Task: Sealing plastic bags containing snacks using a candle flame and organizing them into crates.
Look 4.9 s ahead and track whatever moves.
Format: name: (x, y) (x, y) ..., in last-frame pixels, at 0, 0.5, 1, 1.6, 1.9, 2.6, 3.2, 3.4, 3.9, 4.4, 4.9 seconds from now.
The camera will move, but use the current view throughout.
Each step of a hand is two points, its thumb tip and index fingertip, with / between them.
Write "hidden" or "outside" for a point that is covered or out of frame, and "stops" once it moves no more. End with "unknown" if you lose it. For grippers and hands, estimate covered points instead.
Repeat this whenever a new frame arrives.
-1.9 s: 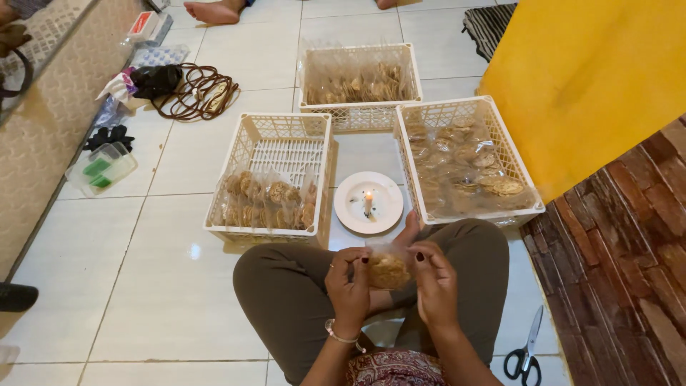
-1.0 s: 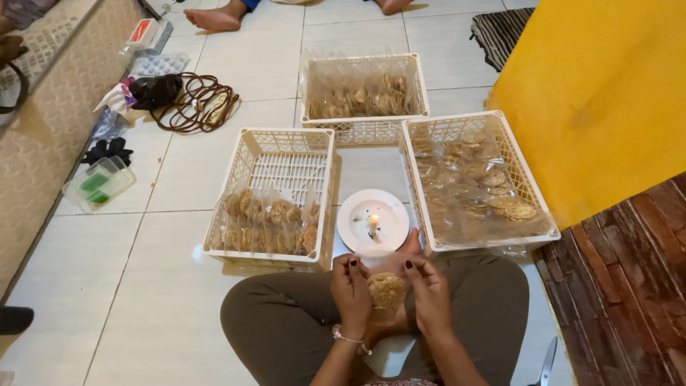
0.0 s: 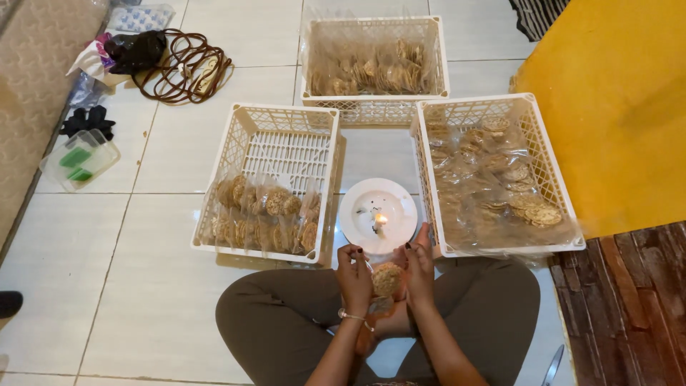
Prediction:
clear plastic bag of round crackers: (386, 281) (384, 274) (381, 281) (378, 279) (379, 279) (380, 272) (386, 265) (385, 264) (384, 264) (379, 262) (373, 265)
left hand: (356, 251)/(357, 250) (354, 255)/(357, 253) (366, 255)/(357, 252) (350, 261)/(358, 251) (350, 261)/(359, 250) (356, 234)/(360, 233) (361, 228)/(362, 229) (362, 228)/(363, 228) (358, 227)/(359, 227) (349, 231)/(351, 230) (344, 234)/(346, 232)
right hand: (410, 241)/(401, 240) (409, 249)/(408, 246) (404, 253)/(409, 246) (395, 258)/(394, 249) (401, 253)/(398, 249) (401, 231)/(401, 231) (408, 224)/(407, 226) (406, 222)/(406, 226) (401, 222)/(400, 224) (393, 220)/(392, 220) (390, 222)/(387, 221)

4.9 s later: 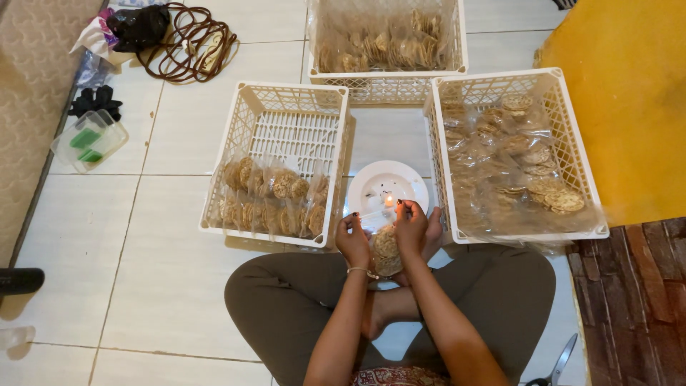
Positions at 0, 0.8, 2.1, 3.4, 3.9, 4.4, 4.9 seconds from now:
clear plastic bag of round crackers: (384, 249) (377, 252) (407, 277) (396, 289) (414, 294) (403, 295) (411, 292)
left hand: (354, 217)/(357, 215) (345, 226)/(348, 226) (431, 316)/(387, 265) (388, 336)/(300, 281) (420, 294)/(417, 289) (422, 311)/(406, 276) (411, 284)/(406, 286)
right hand: (402, 205)/(399, 204) (395, 212)/(391, 214) (451, 283)/(444, 276) (437, 286)/(427, 284) (425, 295)/(419, 292) (430, 285)/(425, 282) (417, 283)/(412, 284)

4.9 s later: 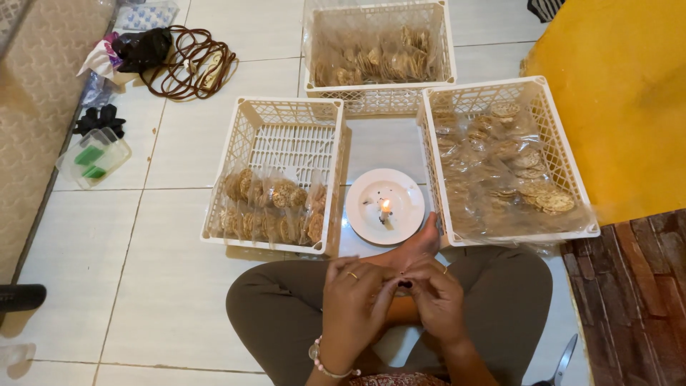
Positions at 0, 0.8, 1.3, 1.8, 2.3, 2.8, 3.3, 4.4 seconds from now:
clear plastic bag of round crackers: (401, 286) (389, 268) (393, 267) (391, 265) (391, 261) (392, 260) (391, 259) (389, 254)
left hand: (400, 278)/(395, 280) (369, 232)/(375, 232) (378, 225)/(382, 223) (380, 217)/(380, 218) (380, 215)/(381, 217) (381, 213)/(381, 215) (380, 211)/(380, 213) (377, 210)/(375, 212)
right hand: (407, 278)/(402, 280) (418, 245)/(415, 241) (418, 243)/(417, 241) (420, 238)/(421, 237) (422, 234)/(421, 233) (424, 228)/(420, 227) (424, 224)/(420, 224) (420, 219)/(417, 218)

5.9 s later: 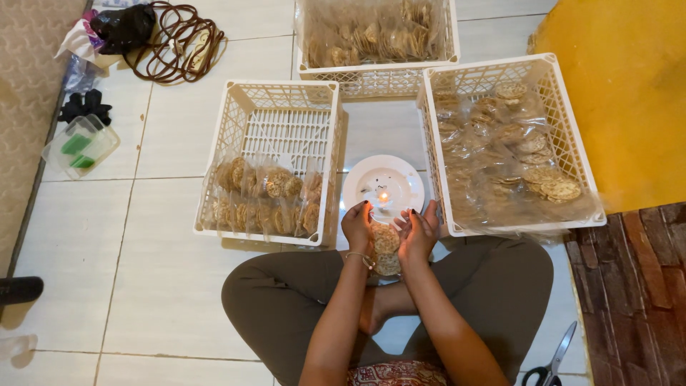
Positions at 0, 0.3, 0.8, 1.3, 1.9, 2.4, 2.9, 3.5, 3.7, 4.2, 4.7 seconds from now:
clear plastic bag of round crackers: (386, 247) (385, 246) (383, 245) (385, 244) (378, 243) (379, 257) (394, 269) (399, 277) (394, 277) (401, 281) (397, 265)
left hand: (368, 203)/(368, 203) (366, 203)/(367, 203) (363, 203)/(364, 203) (367, 203)/(368, 203) (354, 206)/(356, 206) (352, 231)/(353, 232) (385, 273)/(379, 248) (393, 276)/(389, 275) (389, 333)/(346, 231) (340, 277)/(341, 243) (368, 265)/(375, 258)
right hand: (416, 207)/(412, 206) (414, 206)/(410, 206) (411, 203)/(409, 203) (414, 205)/(410, 205) (404, 203)/(401, 203) (405, 233)/(404, 230) (431, 261)/(427, 256) (434, 278)/(431, 270) (435, 280)/(430, 272) (444, 279)/(437, 269) (441, 261)/(441, 258)

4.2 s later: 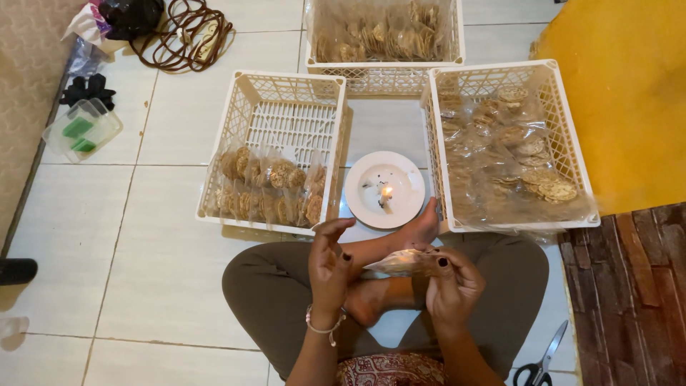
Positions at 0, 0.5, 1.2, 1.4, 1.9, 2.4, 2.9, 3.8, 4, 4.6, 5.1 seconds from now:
clear plastic bag of round crackers: (402, 263) (398, 247) (397, 240) (396, 237) (395, 244) (395, 253) (396, 250) (389, 253) (390, 257) (396, 261) (397, 243)
left hand: (345, 251)/(346, 222) (371, 245)/(378, 239) (366, 239)/(376, 244) (365, 241)/(375, 236) (368, 249)/(371, 244) (371, 245)/(374, 241) (374, 249)/(384, 249) (373, 247)/(371, 244) (375, 251)/(371, 249) (388, 244)/(387, 244) (391, 228)/(388, 230)
right hand: (443, 261)/(436, 252) (441, 245)/(440, 242) (436, 241)/(427, 238) (426, 245)/(425, 234) (423, 245)/(423, 237) (427, 243)/(428, 239) (421, 244)/(412, 242) (409, 247)/(409, 244) (407, 244)/(407, 241) (409, 232)/(404, 233) (407, 211)/(401, 213)

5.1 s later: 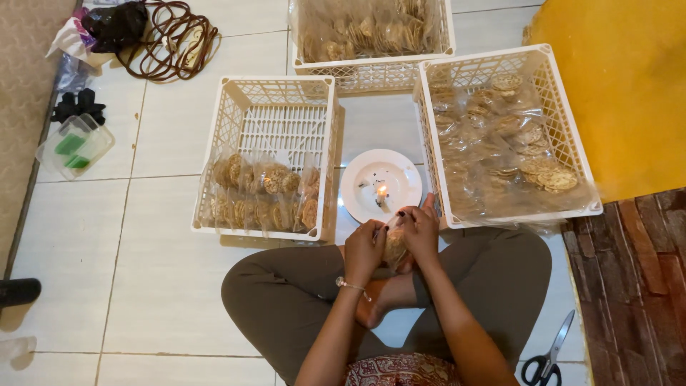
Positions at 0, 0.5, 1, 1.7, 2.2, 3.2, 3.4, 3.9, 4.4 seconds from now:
clear plastic bag of round crackers: (394, 243) (403, 231) (397, 220) (395, 214) (393, 215) (393, 244) (400, 246) (415, 250) (418, 249)
left hand: (387, 228)/(385, 230) (392, 213)/(391, 216) (385, 205)/(386, 208) (381, 201)/(384, 203) (379, 207)/(381, 206) (382, 237)/(383, 238) (395, 253)/(383, 236) (424, 274)/(414, 269) (416, 269)/(412, 265)
right hand: (403, 210)/(397, 213) (408, 196)/(402, 198) (399, 187)/(395, 195) (398, 184)/(396, 189) (393, 187)/(392, 193) (403, 216)/(397, 223) (416, 231)/(406, 240) (435, 271)/(420, 265) (430, 264)/(419, 264)

